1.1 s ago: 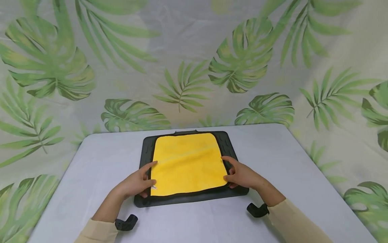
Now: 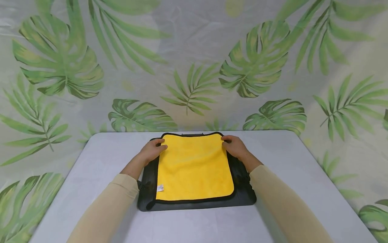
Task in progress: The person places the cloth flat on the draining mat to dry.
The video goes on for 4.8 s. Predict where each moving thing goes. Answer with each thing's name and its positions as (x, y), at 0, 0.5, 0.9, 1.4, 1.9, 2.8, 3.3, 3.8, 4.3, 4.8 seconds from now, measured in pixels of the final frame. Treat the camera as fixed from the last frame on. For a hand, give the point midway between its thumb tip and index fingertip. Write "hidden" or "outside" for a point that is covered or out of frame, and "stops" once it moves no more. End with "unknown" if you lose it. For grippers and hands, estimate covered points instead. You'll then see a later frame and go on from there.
left hand: (169, 142) (168, 158) (166, 170) (186, 167) (182, 160) (179, 147) (191, 157) (170, 181) (167, 183) (175, 162)
right hand: (224, 140) (226, 160) (230, 169) (200, 174) (217, 160) (213, 148) (206, 165) (224, 179) (230, 181) (218, 163)

